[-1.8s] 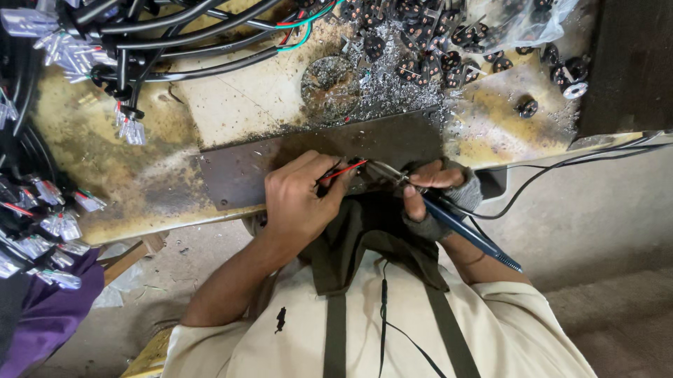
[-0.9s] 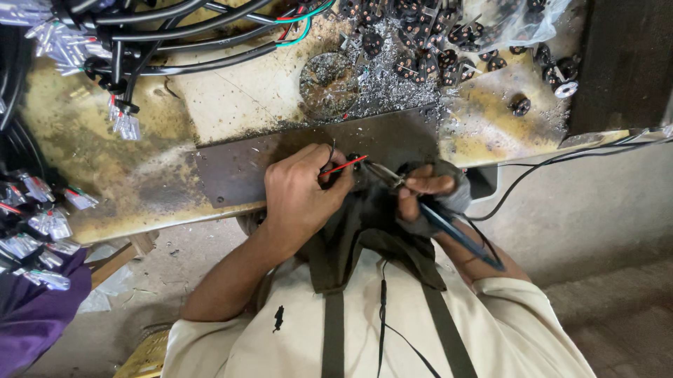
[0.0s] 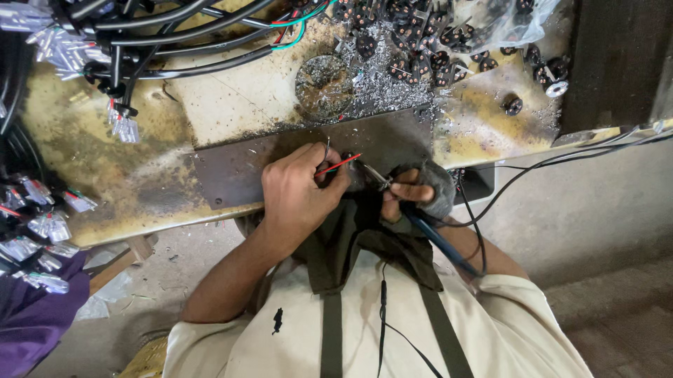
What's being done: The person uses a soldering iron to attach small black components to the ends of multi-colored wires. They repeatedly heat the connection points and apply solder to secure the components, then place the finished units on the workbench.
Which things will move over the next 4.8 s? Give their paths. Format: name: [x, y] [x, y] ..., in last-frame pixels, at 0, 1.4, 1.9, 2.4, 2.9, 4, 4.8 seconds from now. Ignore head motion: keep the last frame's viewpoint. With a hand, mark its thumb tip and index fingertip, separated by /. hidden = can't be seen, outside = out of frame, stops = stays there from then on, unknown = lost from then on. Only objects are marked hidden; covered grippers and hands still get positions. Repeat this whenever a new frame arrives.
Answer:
blue soldering iron: [416, 217] [388, 187] [392, 179] [394, 180] [377, 186] [382, 186] [407, 221]
black cable with colored wire ends: [325, 171] [335, 169] [329, 168] [313, 160] [317, 170] stops
small round black component: hidden [340, 177] [340, 174] [337, 168] [334, 162] [336, 160] [340, 156]
left hand: [342, 166]/[331, 164] [331, 172]/[329, 164] [326, 163]/[324, 160] [330, 144]/[319, 147] [325, 160]/[319, 169] [325, 151]/[317, 162] [329, 152]/[319, 165]
right hand: [385, 189]/[392, 187] [360, 172]/[363, 161] [339, 166]/[343, 165] [347, 172]/[375, 157] [360, 156]/[363, 171] [341, 169]/[366, 162] [385, 190]/[397, 190]

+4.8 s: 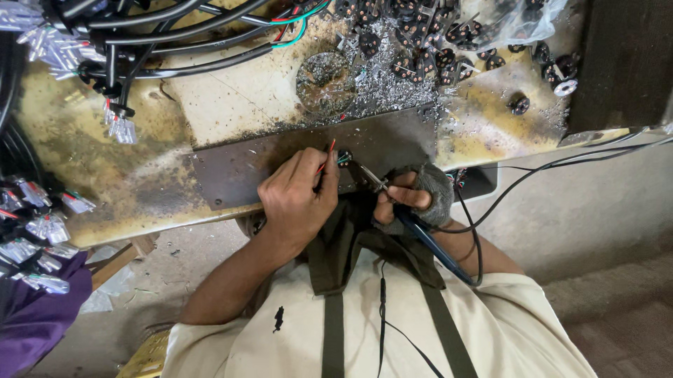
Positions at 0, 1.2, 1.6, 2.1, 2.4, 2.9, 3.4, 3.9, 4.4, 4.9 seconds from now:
blue soldering iron: [410, 222] [428, 106] [411, 184] [389, 182] [449, 143] [416, 174] [408, 178] [403, 176] [417, 174] [390, 187]
black cable with colored wire ends: [322, 168] [326, 166] [327, 163] [330, 165] [330, 163] [331, 164] [335, 162] [328, 176] [325, 169] [329, 183]
small round black component: hidden hidden [383, 150] [413, 133] [407, 126] [368, 153] [366, 150] [366, 150] [392, 120] [415, 112]
left hand: [333, 154]/[323, 167] [334, 152]/[323, 168] [335, 151]/[325, 166] [335, 152]/[325, 165] [337, 151]/[326, 167] [336, 153]/[327, 166] [337, 157]/[330, 161] [345, 173]/[338, 171] [340, 165]/[333, 164] [348, 186]/[342, 185]
right hand: [388, 191]/[401, 191] [414, 99]/[416, 88] [393, 152]/[397, 150] [388, 170]/[376, 154] [398, 135]/[439, 94] [366, 154]/[406, 137] [364, 152]/[401, 137] [363, 151]/[395, 138] [368, 149]/[405, 136] [356, 184]/[375, 159]

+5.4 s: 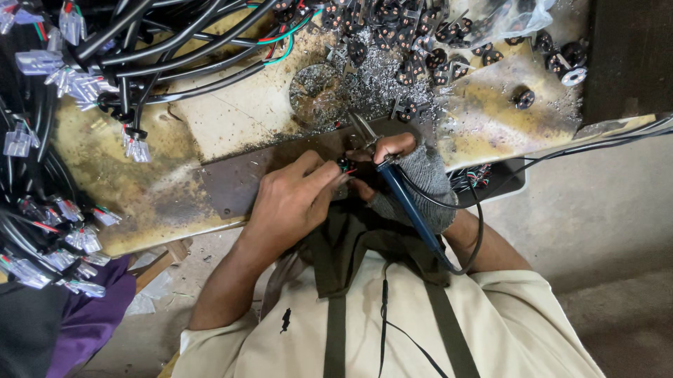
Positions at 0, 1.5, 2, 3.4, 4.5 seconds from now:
blue soldering iron: [397, 186] [415, 230] [434, 224] [436, 137] [416, 180]
left hand: [336, 181]/[334, 172] [354, 174]/[341, 177] [354, 172]/[339, 179] stops
right hand: [359, 180]/[375, 159] [392, 198]/[399, 202] [402, 190]/[408, 186] [401, 114]/[438, 93] [367, 159]/[399, 140]

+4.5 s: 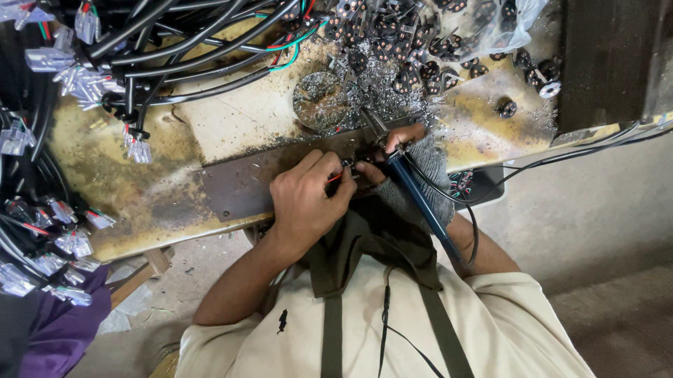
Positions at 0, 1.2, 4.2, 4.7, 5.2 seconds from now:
blue soldering iron: [408, 183] [405, 181] [446, 181] [493, 165] [490, 167]
clear plastic bag of black components: [487, 27] [487, 27] [487, 27] [532, 11] [505, 15]
left hand: [348, 170]/[335, 175] [234, 78]/outside unknown
right hand: [360, 163]/[392, 144] [353, 161]/[391, 139] [415, 156]/[445, 135] [483, 128]/[502, 119] [480, 128]/[501, 123]

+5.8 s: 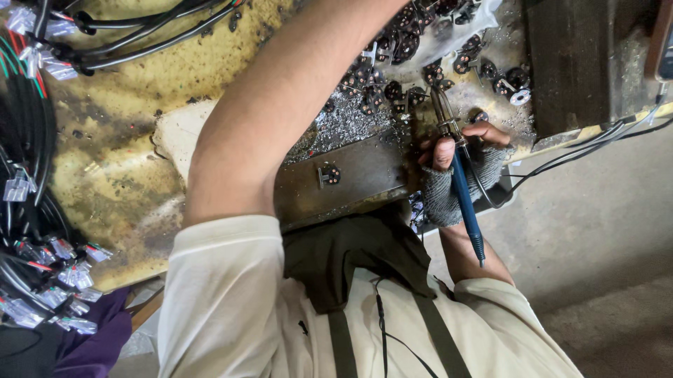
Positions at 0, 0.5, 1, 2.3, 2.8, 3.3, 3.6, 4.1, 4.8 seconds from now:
blue soldering iron: [460, 176] [457, 180] [457, 182] [386, 206] [405, 205] [402, 201] [403, 199] [407, 201] [381, 212]
black cable with colored wire ends: hidden hidden hidden hidden [324, 238] [318, 196] [329, 202] [311, 211] [283, 158]
clear plastic bag of black components: [447, 25] [453, 33] [459, 42] [444, 67] stops
right hand: [441, 141]/[465, 136] [439, 140]/[467, 132] [437, 141]/[465, 135] [346, 190]/[372, 181] [351, 198]/[384, 173] [350, 190]/[359, 180] [351, 192]/[375, 171] [348, 195]/[351, 191] [347, 205]/[359, 190]

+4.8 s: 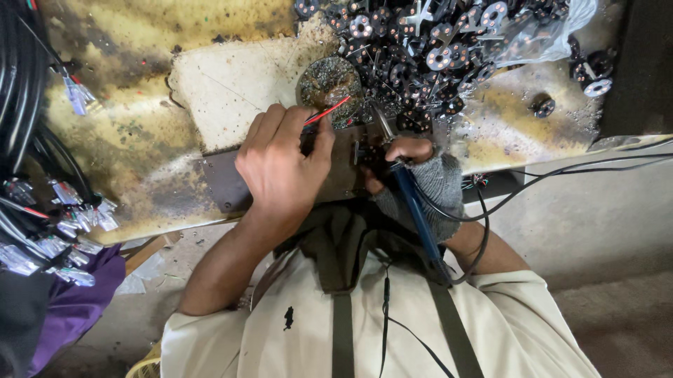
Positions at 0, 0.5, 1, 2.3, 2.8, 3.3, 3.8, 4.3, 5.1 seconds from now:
blue soldering iron: [410, 192] [451, 213] [443, 222] [439, 227] [439, 225] [424, 221] [383, 204] [396, 191] [420, 198]
black cable with colored wire ends: [313, 120] [338, 174] [337, 173] [341, 172] [342, 172] [341, 171] [336, 179] stops
small round black component: [367, 153] [367, 153] [367, 153] [367, 153] [367, 153] [367, 153] hidden hidden [353, 163]
left hand: [325, 124]/[312, 121] [357, 175]/[347, 170] [354, 175]/[342, 176] [358, 177]/[342, 179] [358, 176]/[343, 177] [356, 174]/[342, 177] [356, 178]/[342, 169] [351, 178]/[342, 168] [358, 176]/[356, 158]
right hand: [372, 180]/[389, 166] [413, 182]/[431, 171] [404, 190]/[416, 188] [413, 198]/[416, 194] [412, 197]/[418, 193] [399, 202]/[413, 195] [372, 186]/[365, 169] [357, 188]/[368, 177] [385, 180]/[379, 171]

